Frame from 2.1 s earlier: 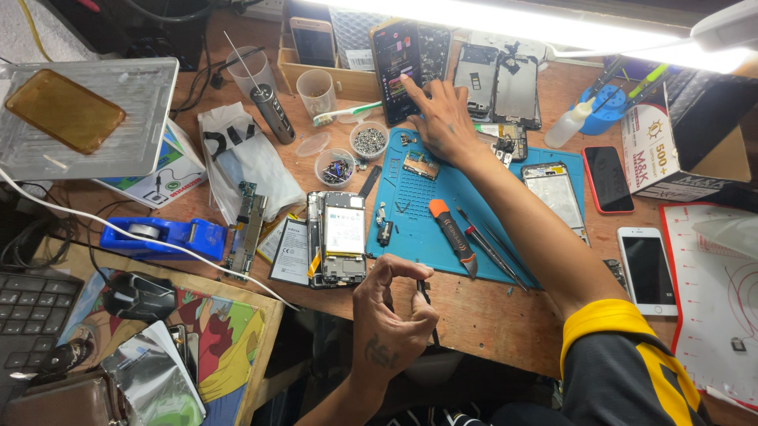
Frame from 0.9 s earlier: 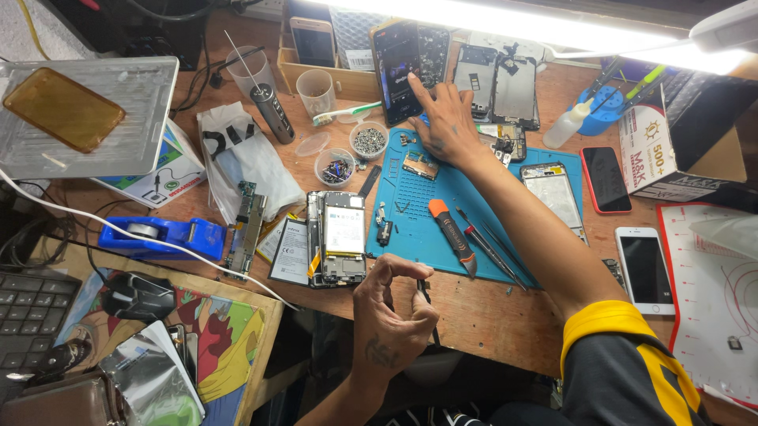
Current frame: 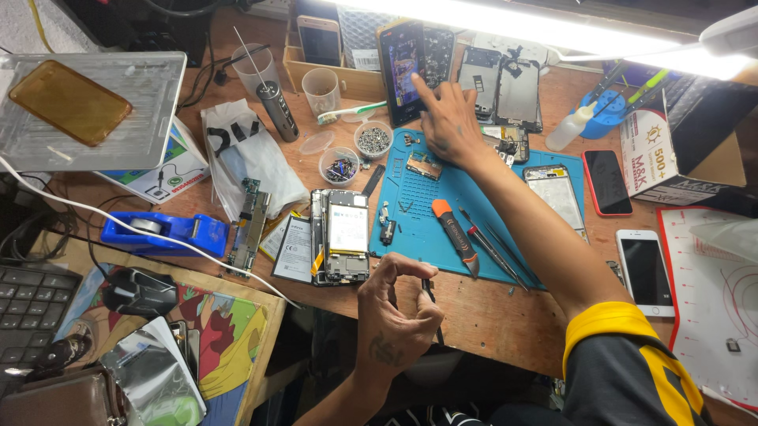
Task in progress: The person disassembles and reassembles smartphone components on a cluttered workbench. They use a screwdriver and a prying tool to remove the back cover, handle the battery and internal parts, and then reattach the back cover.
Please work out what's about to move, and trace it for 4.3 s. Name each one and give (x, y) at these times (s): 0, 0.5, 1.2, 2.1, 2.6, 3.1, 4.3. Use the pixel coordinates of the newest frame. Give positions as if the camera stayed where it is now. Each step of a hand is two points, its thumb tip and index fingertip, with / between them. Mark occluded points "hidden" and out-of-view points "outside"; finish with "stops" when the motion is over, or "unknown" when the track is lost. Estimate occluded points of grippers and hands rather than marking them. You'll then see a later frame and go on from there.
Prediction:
silver-backed phone display panel: (431, 305) (432, 307) (434, 309) (435, 307) (442, 308) (442, 305) (454, 296)
phone midframe with cutouts: (435, 308) (436, 309) (438, 312) (438, 309) (445, 310) (445, 307) (457, 298)
left hand: (425, 305)/(429, 277) (427, 304)/(429, 278) (427, 305)/(431, 279) (429, 304)/(433, 278) (439, 300)/(443, 277) (438, 300)/(441, 273) (457, 280)/(451, 254)
right hand: (426, 114)/(415, 73) (429, 85)/(424, 34) (426, 110)/(409, 73) (433, 95)/(426, 42) (444, 133)/(440, 91) (423, 110)/(417, 59) (452, 342)/(447, 249)

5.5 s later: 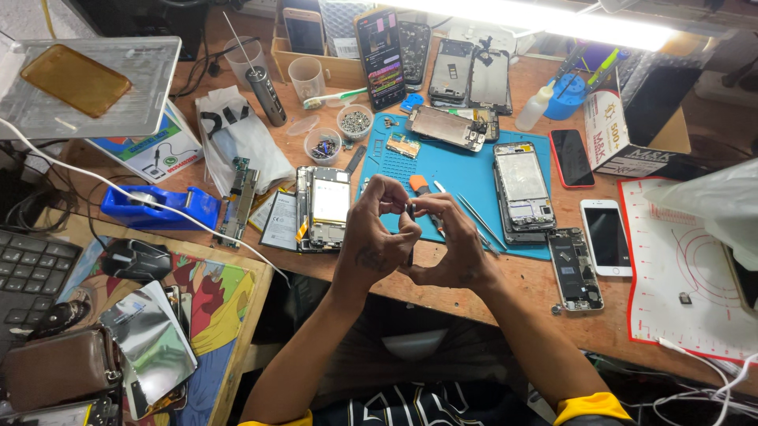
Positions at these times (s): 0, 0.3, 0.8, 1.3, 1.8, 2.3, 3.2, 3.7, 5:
silver-backed phone display panel: (409, 234) (410, 237) (411, 239) (410, 240) (372, 233) (372, 232) (368, 243) (373, 235) (383, 228)
phone midframe with cutouts: (411, 235) (413, 237) (419, 237) (420, 238) (436, 234) (482, 240) (501, 247) (503, 248) (517, 254)
left hand: (410, 219)/(403, 200) (409, 220)/(406, 198) (405, 215)/(411, 204) (394, 216)/(402, 206) (336, 220)/(346, 188) (400, 263)/(380, 209) (370, 242)/(369, 243) (379, 233)/(374, 225) (369, 221)/(373, 214)
right hand: (401, 264)/(413, 202) (402, 266)/(416, 204) (408, 265)/(415, 199) (417, 269)/(422, 204) (445, 265)/(450, 197) (524, 260)/(513, 198) (562, 248)/(522, 196) (566, 243)/(519, 199) (565, 217)/(511, 205)

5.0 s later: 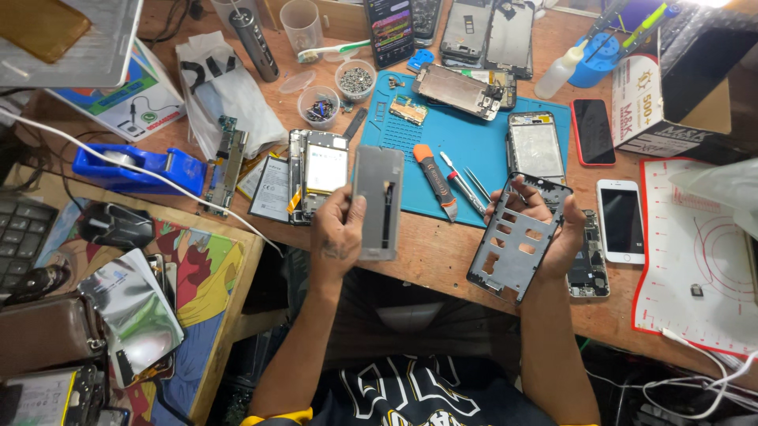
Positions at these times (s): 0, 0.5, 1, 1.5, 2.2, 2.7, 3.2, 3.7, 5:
silver-backed phone display panel: (377, 204) (198, 221) (112, 301) (122, 321) stops
phone midframe with cutouts: (520, 238) (511, 233) (503, 232) (493, 243) (488, 245) (473, 249) (454, 253) (450, 246) (465, 244)
left hand: (362, 196)/(367, 188) (169, 227)/(169, 210) (75, 314)/(35, 305) (401, 294)/(388, 265) (449, 300)/(442, 276) (440, 229)/(442, 223) (446, 220)/(446, 224) (429, 216)/(426, 224) (377, 238)/(390, 249)
right hand: (577, 200)/(518, 184) (564, 196)/(507, 184) (547, 200)/(498, 187) (547, 197)/(488, 185) (553, 200)/(494, 179) (527, 210)/(488, 176) (477, 218)/(459, 181) (468, 204)/(444, 172) (500, 188)/(454, 169)

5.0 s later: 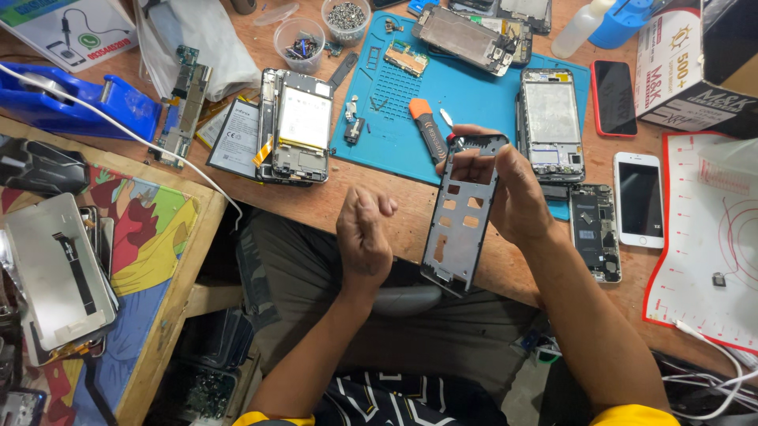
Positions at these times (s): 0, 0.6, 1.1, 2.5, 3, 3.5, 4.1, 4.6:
phone midframe with cutouts: (464, 213) (462, 206) (408, 179) (405, 173) (424, 169) (404, 176) (528, 245) (577, 414)
left hand: (367, 201)/(380, 215) (449, 279)/(431, 249) (394, 247)/(385, 244) (400, 244)/(394, 238) (408, 244)/(405, 242) (382, 232)/(365, 208) (404, 238)/(406, 228) (414, 215)/(412, 211)
right hand: (510, 147)/(458, 130) (515, 136)/(455, 134) (455, 163)/(455, 138) (430, 228)/(401, 179) (462, 180)/(417, 161) (440, 190)/(417, 183) (574, 262)/(568, 239) (604, 419)/(593, 411)

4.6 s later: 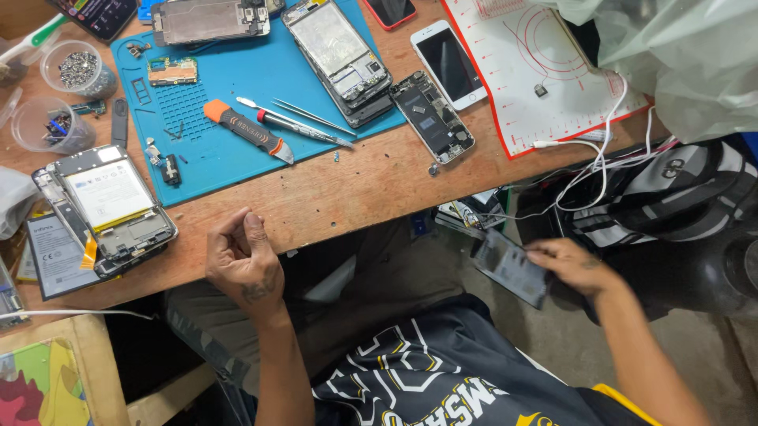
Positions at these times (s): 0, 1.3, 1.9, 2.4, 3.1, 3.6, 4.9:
phone midframe with cutouts: (512, 267) (509, 215) (475, 240) hidden hidden hidden hidden
opened phone with yellow-edged white battery: (116, 207) (116, 207) (116, 207) (116, 207) (116, 207) (102, 204) (216, 188)
left hand: (251, 214)/(249, 212) (257, 218)/(255, 215) (250, 215)/(250, 207) (213, 227)/(224, 225) (204, 230)/(208, 219) (73, 209)/(20, 211) (213, 212)/(157, 169)
right hand: (529, 258)/(521, 256) (495, 230)/(504, 229) (474, 257)/(474, 230) (333, 259)/(302, 222) (242, 144)/(233, 120) (243, 133)/(239, 113) (250, 98)/(245, 82)

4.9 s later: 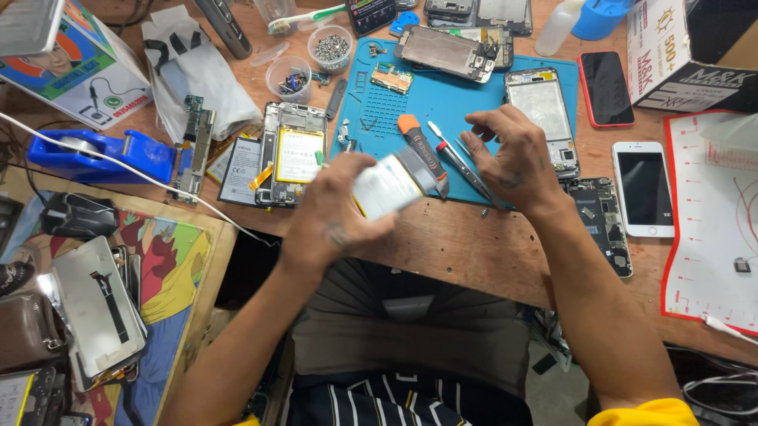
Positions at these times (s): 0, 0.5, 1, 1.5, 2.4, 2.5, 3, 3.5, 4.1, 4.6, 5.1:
opened phone with yellow-edged white battery: (388, 187) (427, 236) (425, 234) (431, 232) stops
red-capped precision screwdriver: (465, 172) (465, 172) (466, 165) (481, 145) (509, 185) (503, 188) (496, 188) (494, 193) (491, 191) stops
left hand: (393, 215)/(372, 160) (415, 263)/(424, 222) (404, 266)/(394, 198) (401, 257)/(383, 183) (418, 258)/(389, 189) stops
right hand: (465, 135)/(468, 119) (470, 141)/(471, 134) (462, 173)/(473, 167) (474, 145)/(479, 123) (482, 194)/(517, 146) (479, 196)/(506, 153) (472, 193)/(491, 160) (472, 198)/(485, 162) (469, 202)/(480, 169) (480, 191)/(491, 160) (475, 195)/(488, 162)

